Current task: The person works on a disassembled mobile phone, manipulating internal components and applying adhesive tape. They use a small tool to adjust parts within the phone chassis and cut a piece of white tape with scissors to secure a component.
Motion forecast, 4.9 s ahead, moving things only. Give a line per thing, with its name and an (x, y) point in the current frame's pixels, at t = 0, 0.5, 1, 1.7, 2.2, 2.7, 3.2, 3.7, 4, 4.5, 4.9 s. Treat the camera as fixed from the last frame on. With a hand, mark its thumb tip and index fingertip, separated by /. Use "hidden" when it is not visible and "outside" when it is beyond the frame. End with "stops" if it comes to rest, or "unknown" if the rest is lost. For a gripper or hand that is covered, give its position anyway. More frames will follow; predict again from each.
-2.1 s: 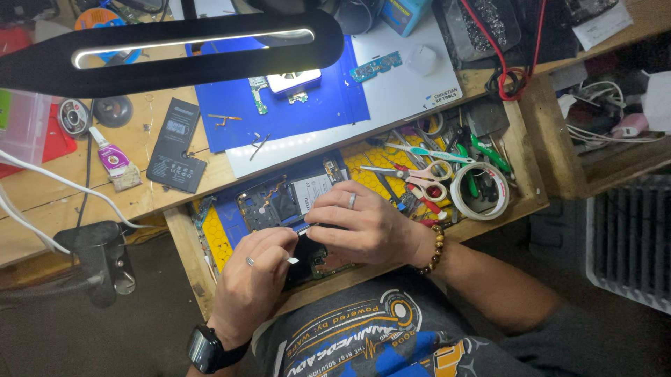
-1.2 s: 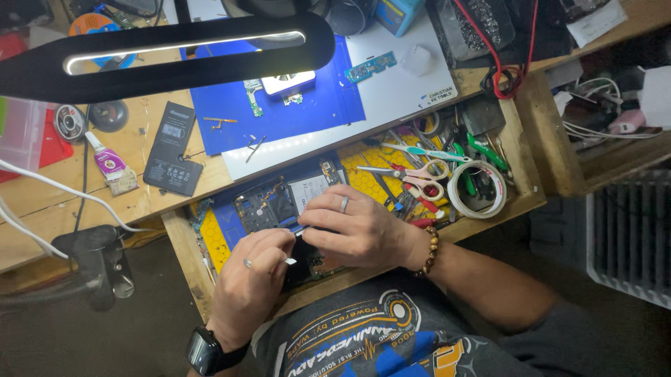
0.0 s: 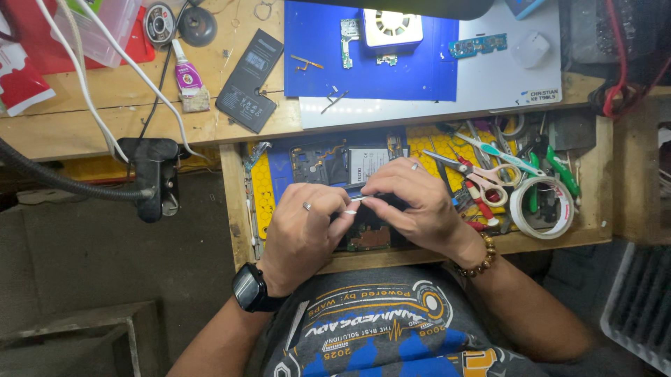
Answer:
black phone chassis frame: (359, 201) (361, 200) (360, 200) (359, 199) (359, 198) (357, 198) (353, 196) (355, 193) (359, 179) (349, 183) (340, 171)
small strip of white tape: (352, 205) (354, 205) (353, 206) (353, 206) (354, 206) (352, 206) (349, 204) (359, 189) (361, 170) (352, 169) (340, 159)
left hand: (354, 207)/(340, 203) (353, 208)/(341, 203) (356, 208)/(343, 202) (355, 209)/(343, 202) (355, 208)/(342, 203) (348, 209)/(338, 201) (348, 207)/(337, 196) (348, 199)/(334, 180) (346, 177)/(329, 156) (342, 175)/(324, 156) (327, 169)/(303, 154)
right hand: (367, 203)/(370, 192) (373, 201)/(372, 191) (378, 205)/(371, 198) (380, 202)/(378, 196) (385, 202)/(379, 195) (379, 204)/(374, 197) (369, 208)/(360, 197) (377, 195)/(378, 174) (388, 177)/(385, 158) (390, 189)/(405, 154) (385, 224)/(381, 211)

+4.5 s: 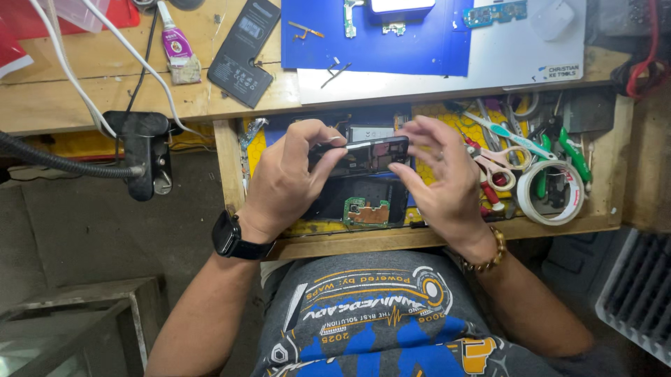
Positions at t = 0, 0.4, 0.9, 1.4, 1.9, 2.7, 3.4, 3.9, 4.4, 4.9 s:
black phone chassis frame: (351, 160) (342, 147) (344, 177) (345, 180) (346, 177) (341, 172) stops
small strip of white tape: (355, 146) (342, 134) (346, 153) (347, 154) (347, 151) (370, 169) (373, 192) (395, 205) (392, 211) (393, 211)
pink-handled scissors: (486, 160) (486, 160) (486, 160) (486, 160) (486, 160) (491, 149) (502, 156) (460, 214) (444, 216) (445, 216)
left hand: (344, 152)/(325, 130) (328, 145)/(302, 127) (333, 159)/(310, 138) (337, 162)/(325, 149) (346, 172)/(340, 157) (359, 178)/(369, 171) (373, 196)/(377, 197) (393, 208)/(395, 211) (388, 214)/(387, 220) (389, 217)/(392, 221)
right hand: (394, 169)/(413, 131) (387, 206)/(383, 191) (399, 191)/(405, 184) (400, 191)/(407, 184) (408, 199)/(409, 190) (506, 166)/(508, 144) (507, 185)/(531, 138) (470, 251)/(456, 199) (469, 238)/(444, 204) (474, 235)/(445, 201)

